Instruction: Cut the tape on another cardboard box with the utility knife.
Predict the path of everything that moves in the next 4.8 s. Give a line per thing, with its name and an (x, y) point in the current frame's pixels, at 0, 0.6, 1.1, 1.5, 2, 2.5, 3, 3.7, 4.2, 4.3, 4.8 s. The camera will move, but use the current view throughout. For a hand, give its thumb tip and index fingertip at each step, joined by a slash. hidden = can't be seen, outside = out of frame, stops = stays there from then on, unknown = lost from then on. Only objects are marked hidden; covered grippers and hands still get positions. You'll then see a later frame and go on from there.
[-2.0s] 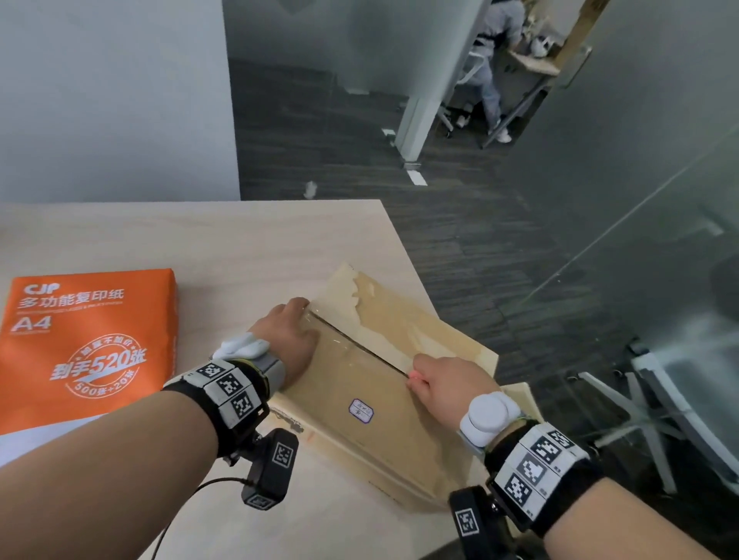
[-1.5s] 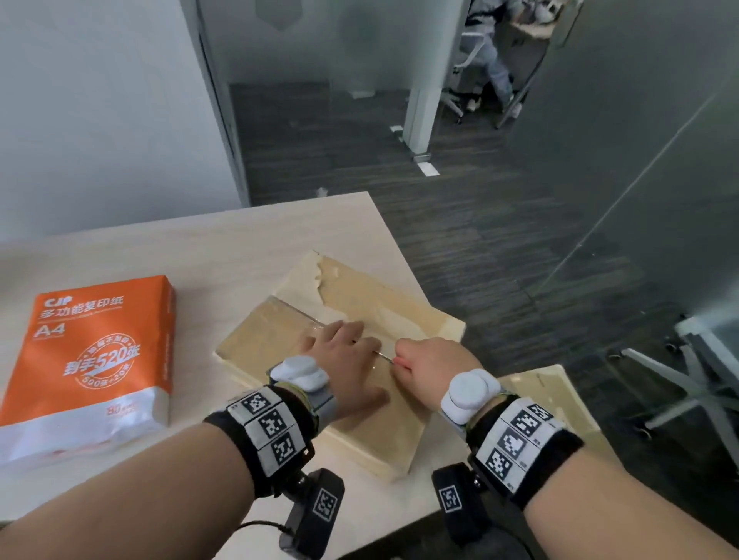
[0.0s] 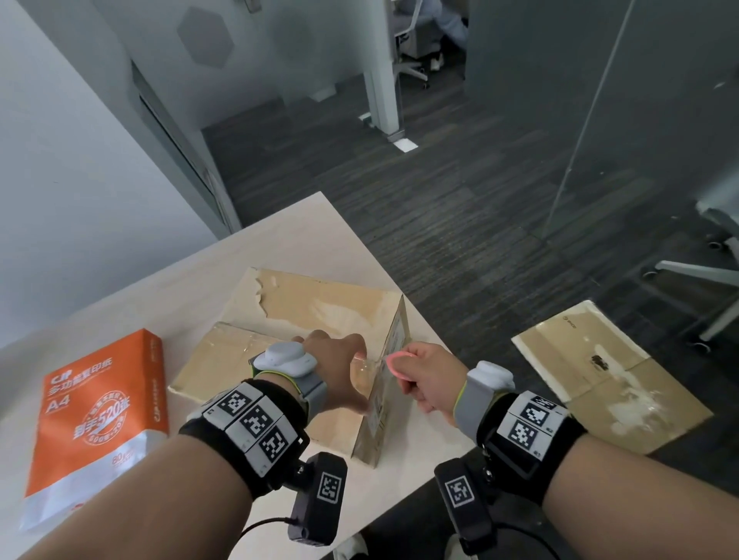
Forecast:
brown cardboard box: (303, 352) (306, 353) (303, 356) (304, 358) (303, 359) (303, 360) (313, 361) (286, 387) (275, 388) stops
small pink utility knife: (396, 364) (392, 370) (405, 376) (410, 352) (401, 356) (396, 373) (407, 355) (215, 388) (186, 384) (189, 388) (211, 390)
left hand: (374, 413)/(363, 359) (375, 411)/(363, 361) (369, 394)/(367, 363) (354, 390)/(362, 366) (353, 391)/(356, 353) (353, 394)/(356, 356) (229, 361)/(199, 333) (206, 376)/(225, 390) (186, 371)/(199, 378) (193, 379)/(200, 381) (212, 386)/(222, 384)
right hand: (394, 362)/(400, 374) (391, 372)/(399, 381) (404, 376)/(423, 384) (404, 348)/(408, 361) (397, 354)/(394, 364) (402, 375)/(410, 378) (400, 352)/(416, 369) (207, 380)/(220, 376) (226, 399)/(247, 397) (236, 419)/(259, 402) (222, 449)/(255, 389)

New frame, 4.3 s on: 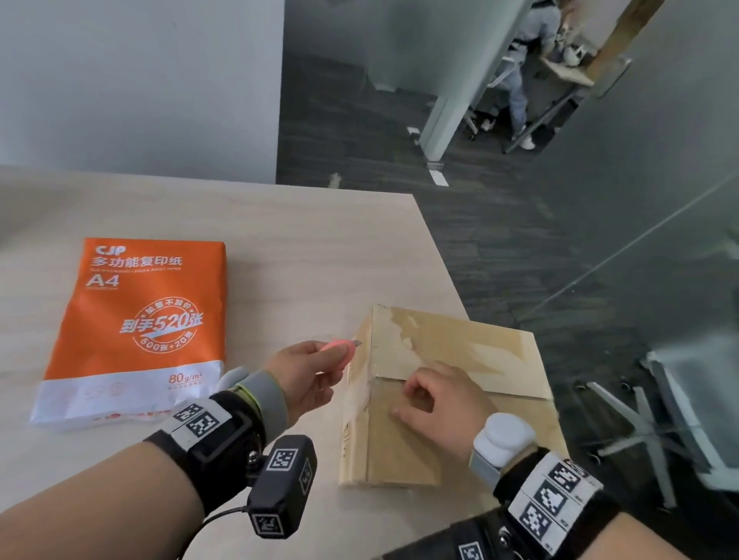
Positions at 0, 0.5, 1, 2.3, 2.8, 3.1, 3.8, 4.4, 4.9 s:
brown cardboard box: (453, 396) (449, 393) (442, 388) (441, 396) (429, 403) stops
small pink utility knife: (338, 352) (345, 361) (354, 356) (337, 363) (335, 361) (336, 358) (344, 350) (349, 364) (348, 368)
left hand: (348, 346)/(351, 350) (356, 359)/(352, 358) (364, 354)/(350, 351) (334, 356)/(337, 355) (335, 353)/(336, 353) (337, 351)/(337, 352) (345, 346)/(343, 348) (353, 358)/(350, 361) (353, 363)/(350, 366)
right hand: (392, 407)/(406, 397) (375, 433)/(397, 381) (372, 424)/(401, 398) (390, 369)/(402, 363) (395, 387)/(390, 319) (399, 381)/(388, 321) (401, 381)/(382, 331) stops

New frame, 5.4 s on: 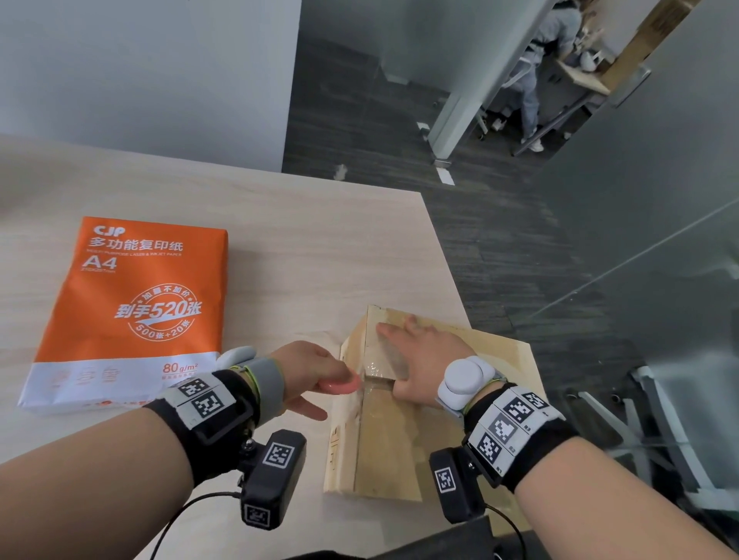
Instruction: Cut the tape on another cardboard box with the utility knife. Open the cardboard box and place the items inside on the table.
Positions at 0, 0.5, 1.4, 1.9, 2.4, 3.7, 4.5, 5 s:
brown cardboard box: (430, 410) (431, 412) (423, 399) (430, 446) (427, 408) (431, 414) (420, 416) (451, 421)
small pink utility knife: (343, 383) (287, 395) stops
bunch of slim white boxes: hidden hidden hidden (452, 441) (452, 441) (452, 441) (452, 441) (435, 430)
left hand: (347, 379)/(344, 383) (302, 394)/(279, 390) (434, 425)/(430, 377) outside/(462, 519) outside/(454, 456) (397, 540)/(356, 506) (360, 458)/(340, 429) (356, 412)/(350, 389)
right hand: (396, 383)/(383, 329) (396, 385)/(383, 328) (465, 373)/(452, 372) (592, 481)/(564, 472) (534, 515)/(533, 502) (528, 447)/(518, 409) (500, 384)/(510, 366) (452, 461)/(406, 392)

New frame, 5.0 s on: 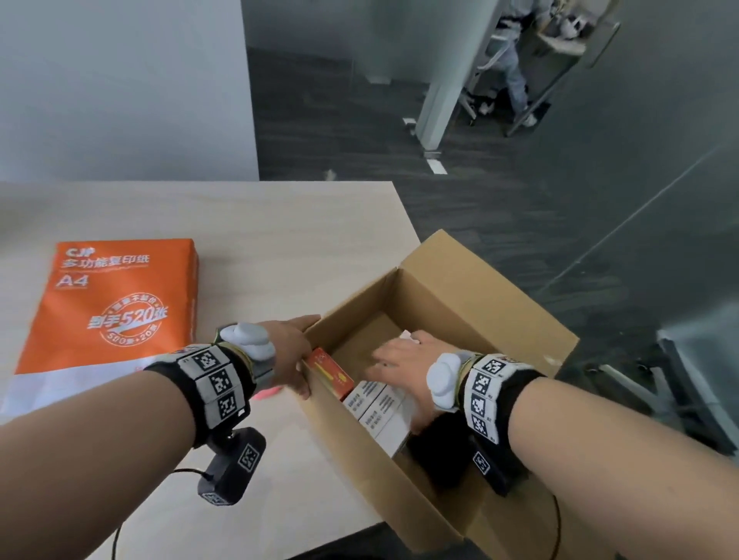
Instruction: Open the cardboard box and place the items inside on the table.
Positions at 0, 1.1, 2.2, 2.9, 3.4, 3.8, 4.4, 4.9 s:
brown cardboard box: (433, 398) (412, 380) stops
bunch of slim white boxes: (387, 398) (375, 301) (243, 234) (252, 251) (243, 250) stops
small orange box: (329, 373) (329, 373) (329, 373) (331, 397) (339, 382) (343, 280) (200, 250) (208, 313)
left hand: (310, 390)/(309, 370) (314, 349)/(319, 290) (247, 268)/(225, 206) (272, 288)/(270, 225) (257, 263)/(256, 225) (292, 252)/(299, 215) (200, 274)/(199, 207) (221, 345)/(217, 297)
right hand: (414, 429)/(365, 369) (399, 351)/(394, 240) (359, 370)/(360, 352) (345, 416)/(312, 364) (337, 391)/(316, 345) (334, 298)/(338, 225) (337, 271)/(330, 236) (401, 360)/(406, 358)

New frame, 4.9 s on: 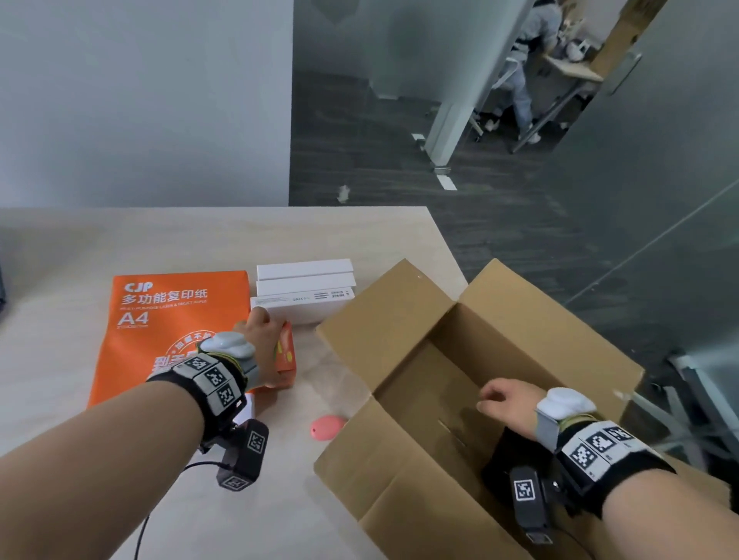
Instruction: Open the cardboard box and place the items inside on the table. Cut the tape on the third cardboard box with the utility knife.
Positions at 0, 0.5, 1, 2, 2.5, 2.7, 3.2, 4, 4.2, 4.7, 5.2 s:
brown cardboard box: (473, 416) (473, 416) (468, 421) (483, 416) (482, 419) (482, 421) (483, 418) (560, 357) (647, 354) (571, 428) (513, 430)
black mesh pen holder: (506, 464) (508, 472) (481, 429) (311, 311) (325, 329) (325, 335) (317, 335) stops
left hand: (293, 389)/(279, 335) (330, 320)/(326, 300) (394, 374)/(389, 341) (316, 316)/(303, 264) (337, 354)/(324, 305) (341, 343)/(334, 298) (409, 374)/(394, 348) (626, 438)/(541, 364) outside/(737, 332) (638, 540)/(685, 455) (552, 525)/(577, 453)
right hand: (476, 405)/(478, 402) (499, 456)/(525, 438) (469, 401)/(500, 398) (382, 370)/(385, 343) (384, 372)/(384, 345) (383, 373)/(384, 346) (409, 450)/(421, 431) (680, 414)/(669, 397) outside outside/(710, 520) (706, 534)/(709, 493)

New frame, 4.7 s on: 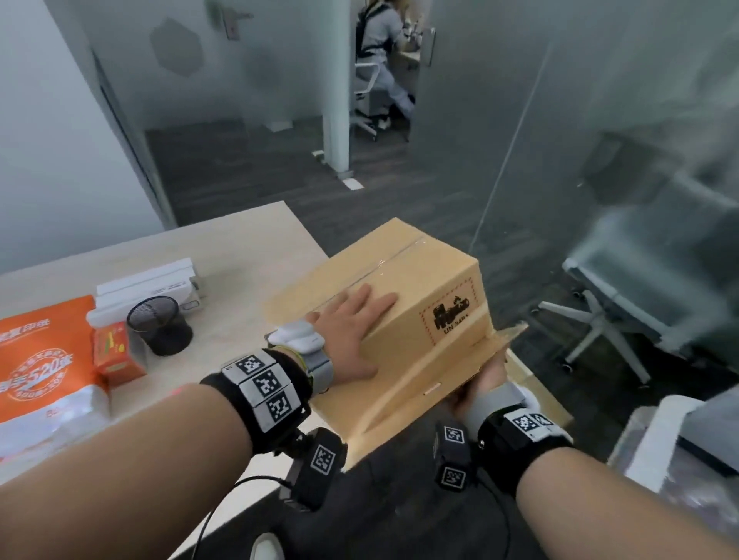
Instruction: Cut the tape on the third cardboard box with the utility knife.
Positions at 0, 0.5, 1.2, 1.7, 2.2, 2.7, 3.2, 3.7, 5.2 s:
brown cardboard box: (387, 323) (355, 346) (352, 335) (352, 335) (352, 335) (344, 328) (347, 331) (347, 329) (339, 334)
small pink utility knife: (186, 394) (186, 394) (186, 394) (208, 382) (261, 284) (281, 278) (269, 298) (265, 305) (362, 286)
left hand: (375, 365)/(391, 292) (343, 389)/(356, 329) (179, 404)/(167, 387) (217, 375)/(201, 382) (260, 293)/(260, 279) (278, 321)/(262, 278) (277, 324)/(259, 283) (271, 324)/(257, 282) (359, 314)/(341, 270)
right hand: (504, 330)/(449, 339) (448, 350)/(456, 323) (286, 340)/(291, 308) (282, 331)/(288, 300) (261, 269)/(269, 295) (272, 279)/(270, 280) (261, 301)/(258, 300) (257, 306)/(260, 306) (359, 287)/(358, 288)

